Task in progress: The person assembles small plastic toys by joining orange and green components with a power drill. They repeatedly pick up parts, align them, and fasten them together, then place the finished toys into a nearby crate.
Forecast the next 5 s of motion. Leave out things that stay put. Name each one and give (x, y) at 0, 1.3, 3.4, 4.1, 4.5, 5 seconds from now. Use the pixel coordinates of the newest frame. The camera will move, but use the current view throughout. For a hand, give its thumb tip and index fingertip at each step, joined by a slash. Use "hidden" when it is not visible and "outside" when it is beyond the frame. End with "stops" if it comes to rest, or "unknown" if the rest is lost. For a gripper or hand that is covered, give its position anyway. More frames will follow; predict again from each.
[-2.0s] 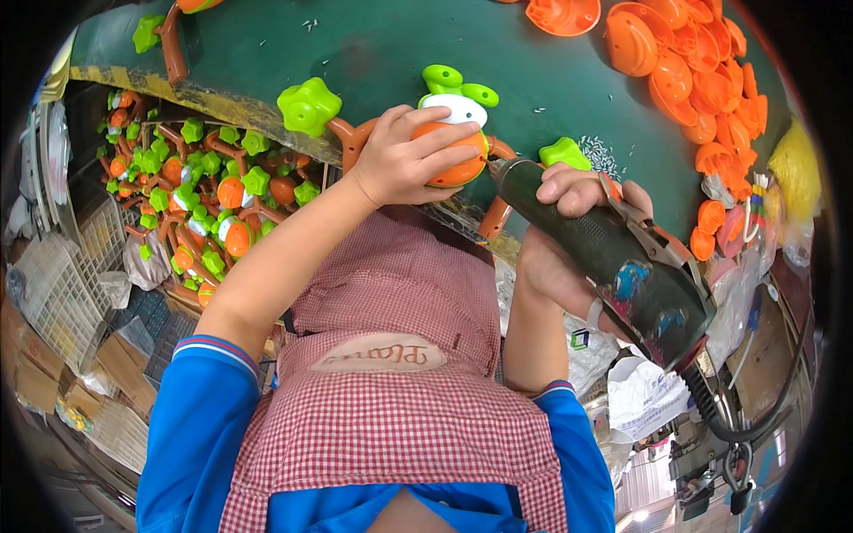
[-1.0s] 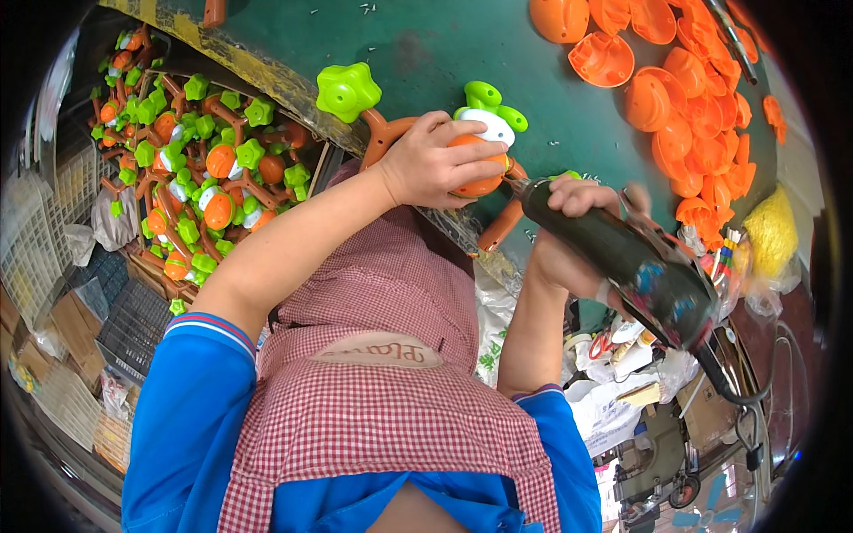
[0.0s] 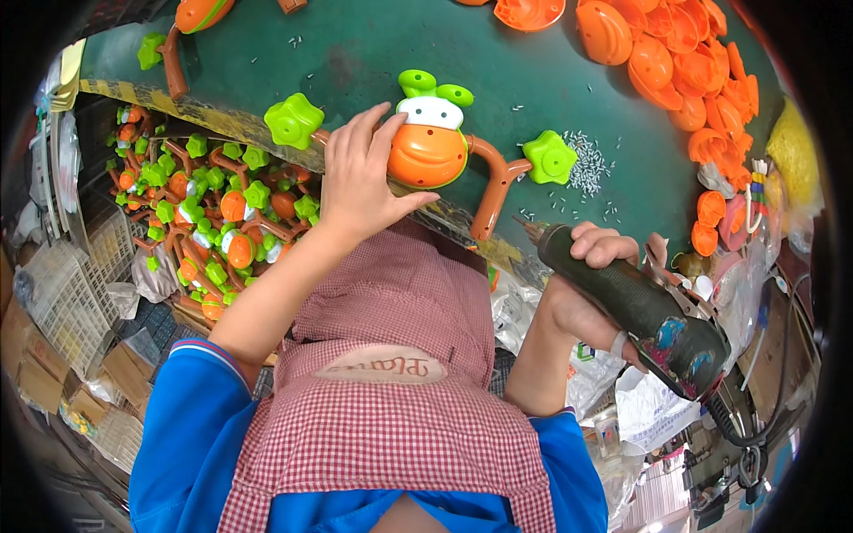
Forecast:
monkey toy frame with brown arms and green stars: (429, 133) (437, 134) stops
black electric screwdriver: (629, 304) (548, 143) (467, 266) (469, 253) (676, 282) (680, 270)
orange smiling face shell: (426, 156) (445, 157) (460, 152) (456, 150) (452, 152) (448, 151)
left hand: (432, 193)/(404, 114) (449, 189)/(409, 106) (437, 179)/(445, 129) (438, 179)/(443, 131) (452, 174)/(452, 132) (439, 175)/(452, 124)
right hand: (636, 393)/(659, 232) (646, 292)/(530, 6) (491, 316)/(458, 169) (521, 325)/(458, 156) (692, 354)/(688, 212) (684, 289)/(688, 252)

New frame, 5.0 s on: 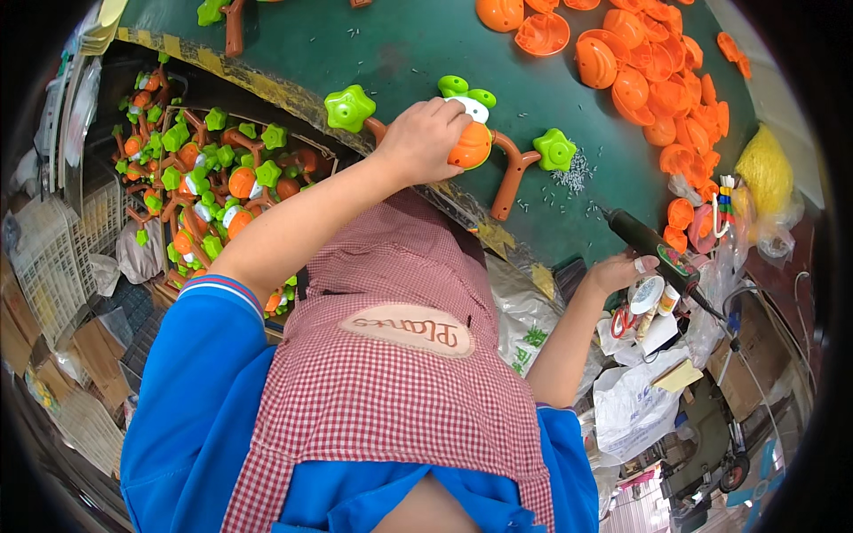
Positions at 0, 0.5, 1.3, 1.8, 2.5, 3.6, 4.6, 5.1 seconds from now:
monkey toy frame with brown arms and green stars: (462, 127) (460, 126) (464, 128) (465, 123) (466, 126) (454, 96) (472, 96) (472, 96)
orange smiling face shell: (462, 144) (458, 144) (459, 144) (460, 140) (565, 109) (591, 92) stops
orange back shell: hidden hidden hidden hidden (462, 146) (551, 217) hidden hidden
left hand: (454, 162)/(472, 120) (453, 169)/(468, 116) (447, 177)/(445, 94) (446, 169)/(444, 90) (455, 127)/(437, 96) (438, 89)/(435, 90) unknown
right hand: (657, 264)/(659, 242) (454, 168)/(485, 125) (468, 175)/(482, 127) (470, 166)/(487, 122) (486, 175)/(479, 169) (551, 234)/(550, 227) (586, 261)/(582, 250) (576, 241)/(569, 234)

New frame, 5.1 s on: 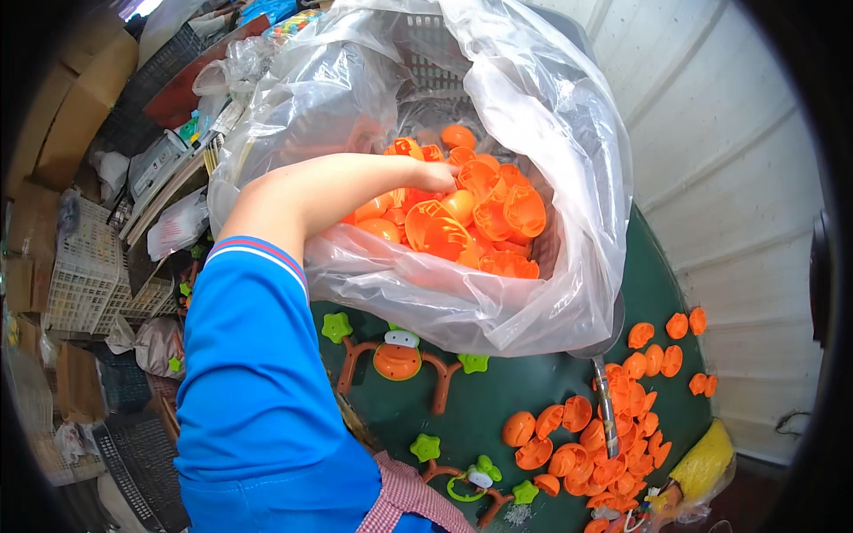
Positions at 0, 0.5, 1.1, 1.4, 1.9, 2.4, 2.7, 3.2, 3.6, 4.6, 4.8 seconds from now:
orange back shell: hidden (475, 161) (495, 480) (470, 522) (494, 505) (448, 515) (462, 496) (463, 495) (465, 497) (465, 497) (458, 487)
orange smiling face shell: (534, 453) (534, 453) (534, 453) (534, 453) (534, 453) (534, 453) (534, 453) (534, 453) (534, 453) (521, 469) (471, 507)
left hand: (456, 194)/(461, 178) (488, 157)/(499, 144) (467, 487)/(496, 489) outside (476, 471)/(463, 456) (492, 482)/(477, 482) (486, 485)/(471, 483) (485, 490)/(474, 482) (484, 490)/(471, 478) stops
right hand: (516, 532)/(512, 527) outside outside (477, 530)/(483, 515) (502, 506)/(507, 502) (460, 521)/(462, 509) (466, 505)/(468, 493) (473, 506)/(467, 493) (490, 506)/(497, 500) (508, 478)/(534, 465) (466, 514)/(489, 498)

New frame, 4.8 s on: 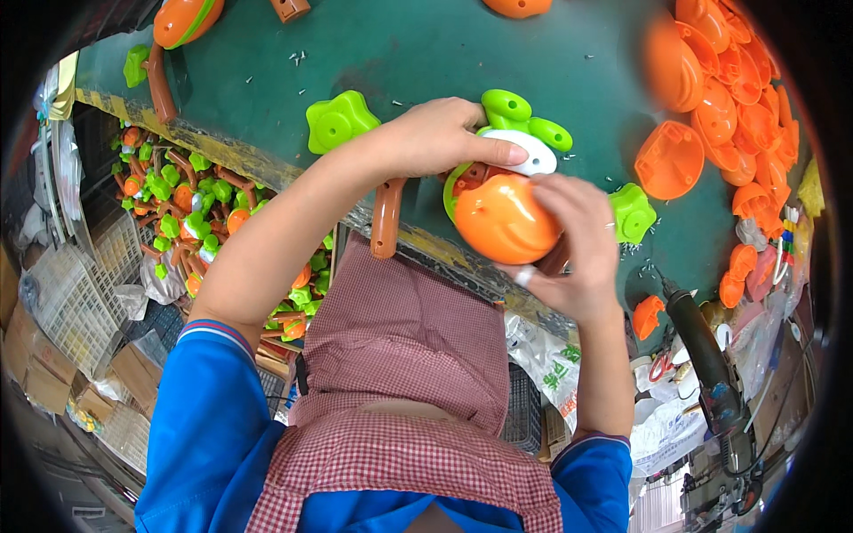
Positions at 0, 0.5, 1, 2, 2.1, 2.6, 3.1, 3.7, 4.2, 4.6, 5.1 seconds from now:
monkey toy frame with brown arms and green stars: (512, 173) (509, 173) (508, 173) (501, 191) (501, 189) (504, 188) (512, 187) (512, 187) (512, 187) (512, 187) (520, 191)
black electric screwdriver: (704, 357) (704, 357) (704, 357) (704, 357) (729, 346) (717, 336) (713, 372) (690, 390) (686, 405) (700, 402) (675, 402)
orange smiling face shell: (507, 219) (499, 206) (497, 206) (494, 217) (492, 216) (497, 217) (527, 239) (527, 239) (527, 239) (527, 239) (509, 213)
left hand: (523, 163)/(489, 154) (524, 159)/(490, 156) (522, 161)/(500, 148) (485, 232)/(480, 135) (479, 228)/(481, 125) (477, 224)/(493, 134) (536, 218)/(567, 188) (548, 244)/(554, 230) (541, 274)/(543, 258) (542, 277)/(552, 266) (516, 248)/(489, 105)
right hand: (512, 246)/(545, 179) (494, 245)/(545, 187) (495, 245)/(540, 185) (720, 347)/(737, 334) (718, 331)/(736, 333) (711, 360)/(740, 282) (714, 439)/(782, 328) (682, 475)/(778, 344) (672, 496)/(781, 348) outside/(795, 364) (667, 490)/(790, 314)

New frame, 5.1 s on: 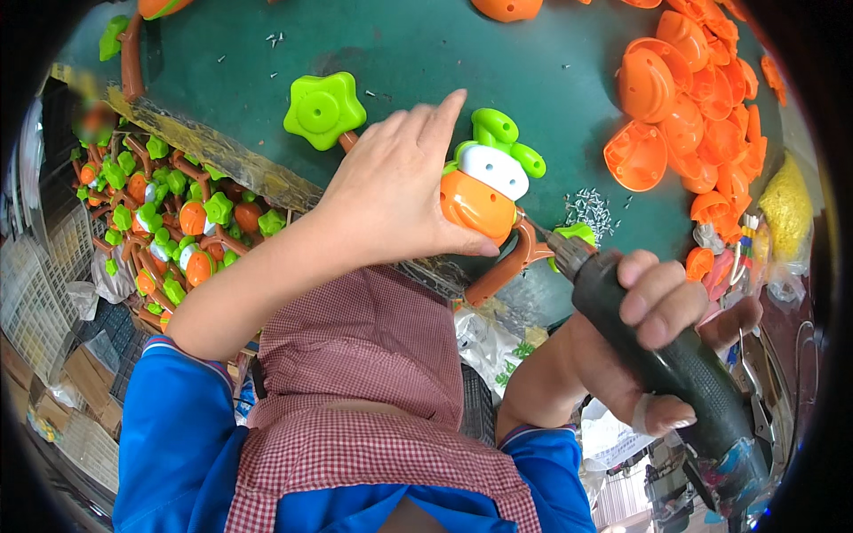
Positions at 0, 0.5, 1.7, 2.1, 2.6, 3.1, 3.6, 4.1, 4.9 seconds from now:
black electric screwdriver: (673, 373) (641, 329) (682, 291) (695, 320) (694, 329) (643, 374) (633, 343) (639, 405) (561, 434)
orange smiling face shell: (476, 209) (472, 215) (476, 232) (476, 232) (476, 232) (479, 225) (484, 223) (465, 212) (473, 217)
left hand: (481, 244)/(463, 102) (479, 244)/(455, 121) (524, 179)/(533, 162) (537, 181)/(542, 170) (537, 190)/(538, 178) (499, 209)/(503, 202) (508, 207)/(510, 198) (485, 265)/(507, 257) (452, 237)/(486, 203)
right hand: (657, 466)/(760, 298) (597, 401)/(675, 185) (676, 307)/(710, 194) (689, 378)/(751, 256) (688, 392)/(755, 261) (606, 440)/(701, 295) (581, 362)/(636, 266) (626, 479)/(718, 331) (519, 484)/(634, 329)

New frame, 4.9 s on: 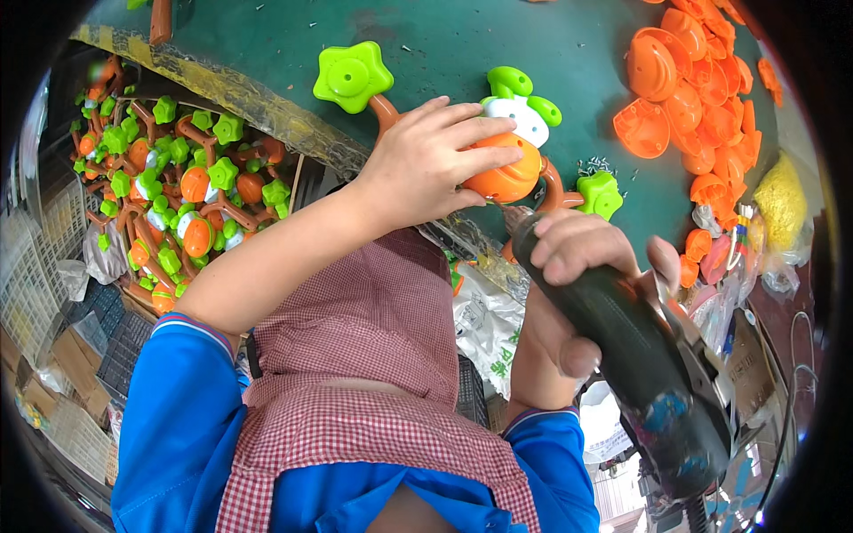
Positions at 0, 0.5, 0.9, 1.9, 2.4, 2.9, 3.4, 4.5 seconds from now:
monkey toy frame with brown arms and green stars: (508, 141) (503, 141) (508, 142) (510, 144) (519, 153) (519, 154) (522, 155) (534, 152)
black electric screwdriver: (620, 346) (633, 356) (618, 363) (653, 321) (680, 258) (677, 327) (651, 319) (608, 217)
orange smiling face shell: (500, 167) (497, 164) (498, 166) (499, 168) (513, 176) (511, 176) (508, 175) (518, 179)
left hand: (474, 192)/(512, 154) (481, 212)/(496, 188) (476, 190)/(510, 144) (471, 189)/(516, 142) (503, 186)/(533, 141) (528, 208)/(538, 197) (503, 215)/(511, 114) (514, 204)/(502, 123)
right hand: (577, 415)/(673, 235) (609, 443)/(716, 273) (591, 424)/(695, 268) (626, 368)/(681, 211) (676, 243)/(702, 195) (679, 404)/(749, 275) (639, 425)/(740, 249) (554, 260)/(551, 94)

